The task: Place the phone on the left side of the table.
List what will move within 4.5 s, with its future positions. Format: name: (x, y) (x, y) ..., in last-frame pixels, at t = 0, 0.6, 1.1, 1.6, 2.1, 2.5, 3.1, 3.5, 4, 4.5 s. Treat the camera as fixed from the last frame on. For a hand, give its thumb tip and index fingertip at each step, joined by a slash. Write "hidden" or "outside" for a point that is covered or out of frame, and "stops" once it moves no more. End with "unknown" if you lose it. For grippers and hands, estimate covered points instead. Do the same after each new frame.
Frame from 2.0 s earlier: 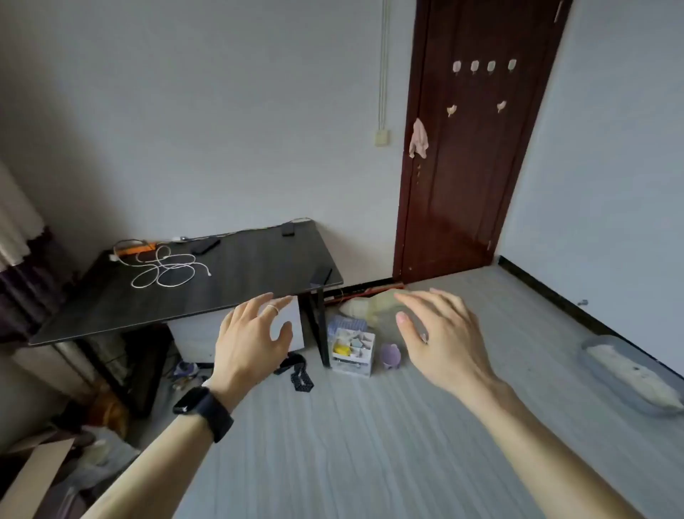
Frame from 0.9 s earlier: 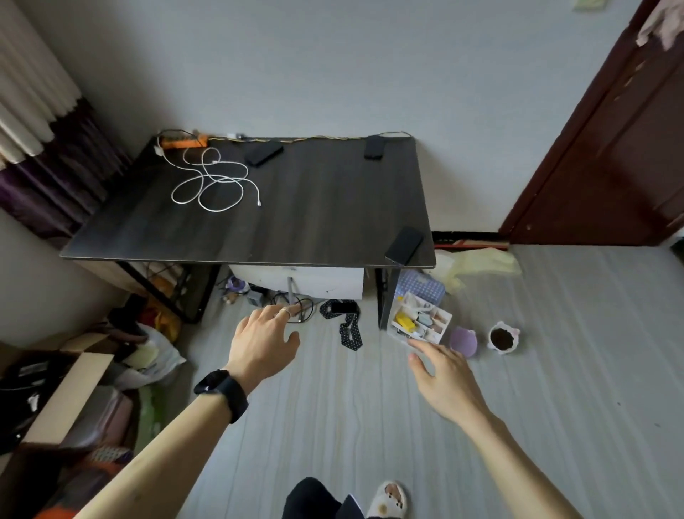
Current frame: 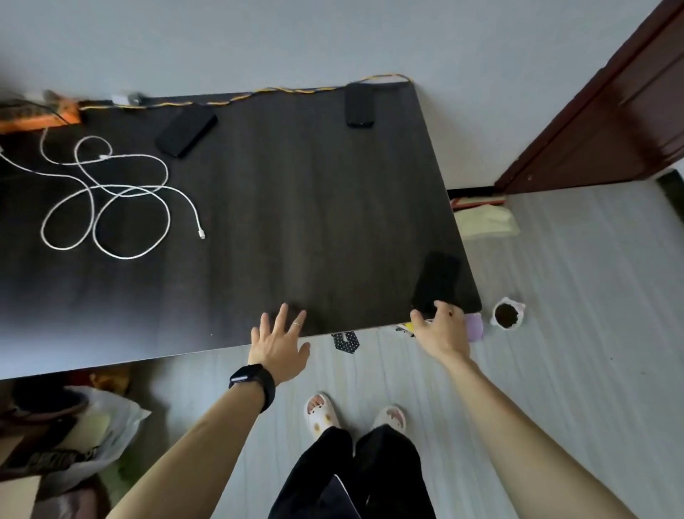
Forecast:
black smartphone: (435, 282) (432, 285) (292, 250) (47, 290) outside outside outside outside outside hidden
left hand: (308, 341)/(302, 309) (301, 339)/(301, 312) (229, 252)/(223, 242) outside/(0, 291) outside outside outside outside outside outside
right hand: (415, 311)/(437, 305) (405, 304)/(445, 303) (292, 254)/(302, 258) (8, 269)/(19, 261) outside outside (17, 314)/(2, 277) (11, 311)/(4, 277) (15, 306)/outside outside

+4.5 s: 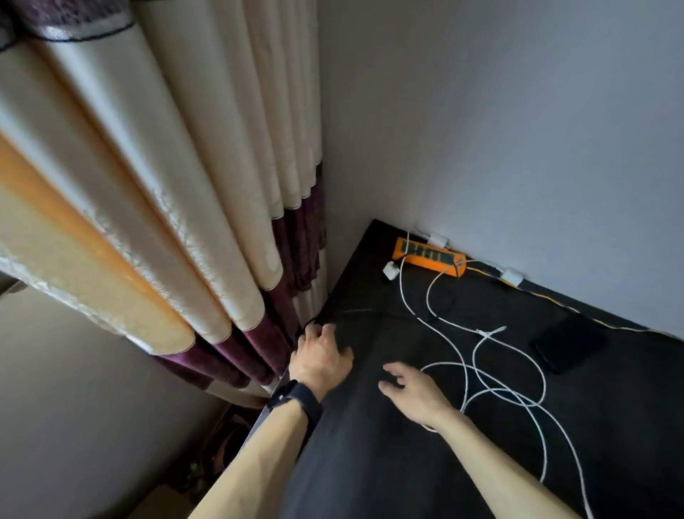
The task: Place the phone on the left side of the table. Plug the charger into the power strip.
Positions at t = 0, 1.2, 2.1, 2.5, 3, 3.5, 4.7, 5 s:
white charger plug: (391, 271) (436, 251) (419, 241) (412, 239) (418, 241) (412, 243) stops
left hand: (349, 346)/(333, 325) (368, 299)/(358, 277) (367, 303)/(356, 281) (367, 302)/(356, 280) (368, 302)/(357, 279) (366, 302)/(355, 280) (365, 319)/(352, 306) (346, 311)/(342, 307)
right hand: (380, 383)/(383, 368) (430, 256)/(447, 251) (416, 245)/(424, 231) (409, 238)/(415, 225) (418, 245)/(421, 229) (409, 245)/(416, 233) (416, 252)/(418, 240) (395, 264)/(407, 260)

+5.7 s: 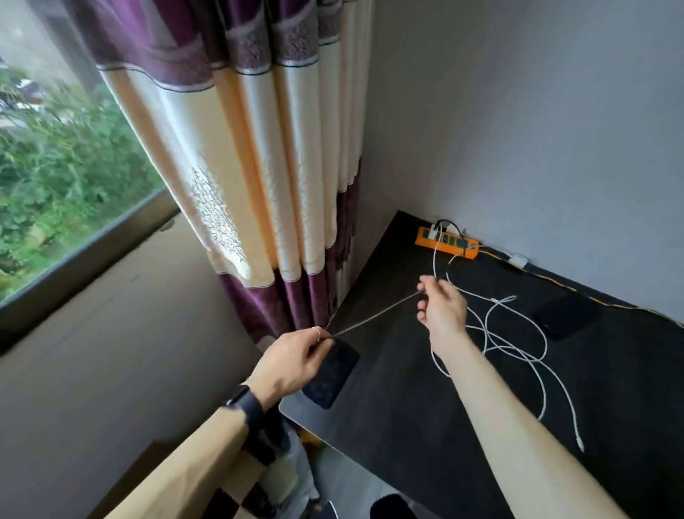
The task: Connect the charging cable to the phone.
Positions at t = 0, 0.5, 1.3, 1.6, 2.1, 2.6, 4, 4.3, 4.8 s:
black multi-head charging cable: (376, 315) (326, 386) (334, 426) (356, 392) (346, 404) (366, 399) outside outside outside
left hand: (331, 340)/(330, 344) (343, 327)/(350, 332) (324, 427)/(324, 446) (313, 419)/(313, 437) (338, 407)/(336, 418) (306, 433)/(310, 444) outside outside (315, 480)/(329, 502)
right hand: (425, 278)/(419, 280) (309, 435)/(293, 441) (350, 418)/(335, 425) (417, 363)/(406, 373) (360, 391)/(350, 402) (434, 367)/(421, 378) outside outside outside

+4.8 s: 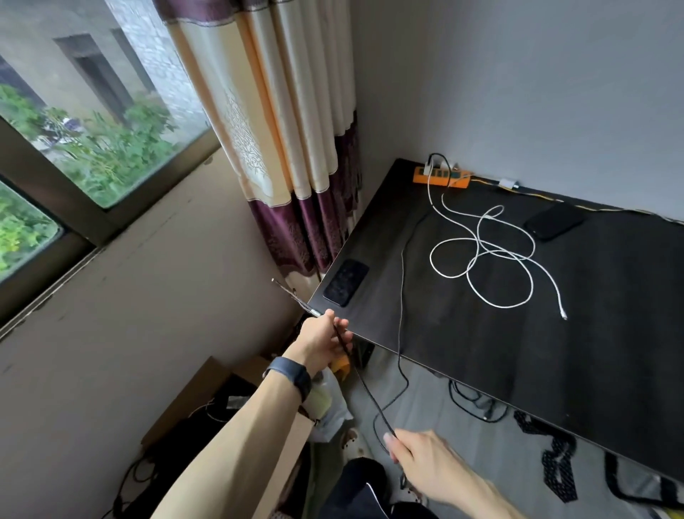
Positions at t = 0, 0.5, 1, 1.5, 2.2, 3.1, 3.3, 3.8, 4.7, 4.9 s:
black smartphone: (345, 282) (345, 282) (345, 282) (345, 282) (346, 281) (366, 273) (369, 267) (374, 252) (387, 250) (377, 255)
black multi-head charging cable: (366, 385) (346, 349) (387, 356) (388, 359) (387, 332) (384, 304) (382, 303) (391, 293) (385, 289) (395, 294)
left hand: (331, 313)/(341, 320) (354, 328)/(356, 334) (369, 376)/(369, 381) (387, 309)/(387, 298) (341, 299)/(328, 287) (371, 254)/(368, 266) (375, 251)/(363, 259) (360, 250)/(350, 241) (370, 248)/(365, 236) (360, 252)/(360, 215)
right hand: (389, 429)/(402, 455) (378, 390)/(376, 383) (405, 330)/(394, 332) (386, 332)/(379, 345) (379, 320)/(385, 333) (373, 281)/(369, 288) (376, 274)/(374, 284) (403, 265)/(387, 271) (393, 261)/(391, 261) (411, 257)/(410, 257)

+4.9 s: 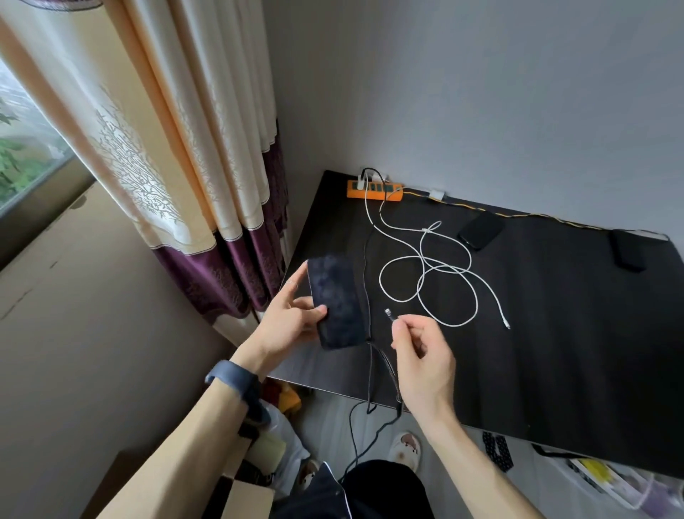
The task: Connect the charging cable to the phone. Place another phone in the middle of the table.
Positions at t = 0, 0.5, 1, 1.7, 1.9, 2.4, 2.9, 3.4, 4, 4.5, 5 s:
black smartphone: (337, 301) (351, 318) (331, 299) (332, 299) (330, 298) (333, 287) (292, 345) (299, 345) (293, 335) (290, 328) (279, 339)
black multi-head charging cable: (383, 369) (380, 373) (374, 370) (367, 375) (368, 377) (369, 382) (339, 288) stops
left hand: (325, 313)/(318, 265) (315, 284)/(287, 266) (322, 311)/(317, 299) (323, 309)/(305, 292) (323, 305)/(301, 284) (325, 298)/(296, 261) (275, 340)/(297, 304) (294, 340)/(288, 308) (302, 351)/(290, 314) (315, 338)/(303, 308) (418, 299)/(408, 270)
right hand: (397, 323)/(396, 324) (379, 309)/(394, 332) (383, 313)/(366, 320) (362, 319)/(367, 328) (363, 319)/(367, 330) (365, 322)/(368, 332) (359, 390)/(370, 370) (325, 375)/(331, 349) (330, 400)/(336, 358) (344, 383)/(346, 359) (476, 314)/(480, 304)

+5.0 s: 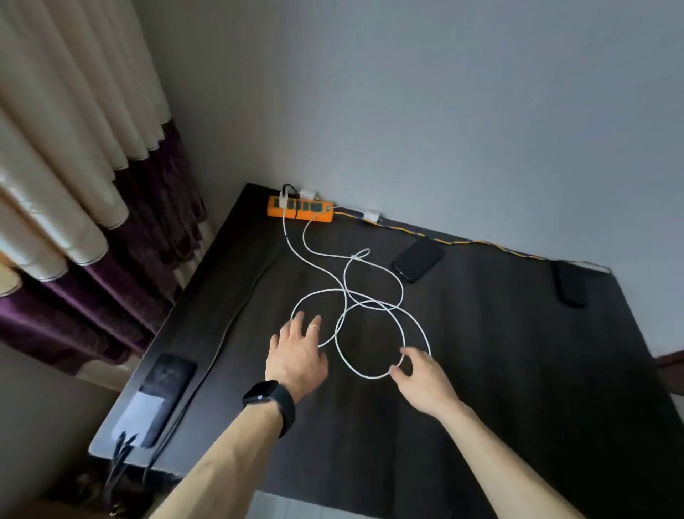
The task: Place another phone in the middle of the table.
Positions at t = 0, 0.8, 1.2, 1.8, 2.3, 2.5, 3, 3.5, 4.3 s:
black smartphone in a dark case: (418, 259) (419, 261) (441, 290) (450, 305) (452, 307) (454, 302) (404, 335) (254, 386) (244, 402)
left hand: (321, 349)/(314, 311) (380, 305)/(369, 284) (383, 304)/(371, 283) (383, 305)/(371, 285) (360, 331)/(358, 304) (357, 333)/(355, 308) (292, 325)/(291, 304) (234, 350)/(231, 322) (237, 342)/(233, 319)
right hand: (392, 366)/(401, 351) (405, 291)/(412, 279) (418, 326)/(427, 313) (428, 302)/(468, 305) (437, 316)/(462, 329) (424, 292)/(466, 319) (376, 357)/(418, 339) (216, 424)/(278, 380) (226, 419)/(267, 406)

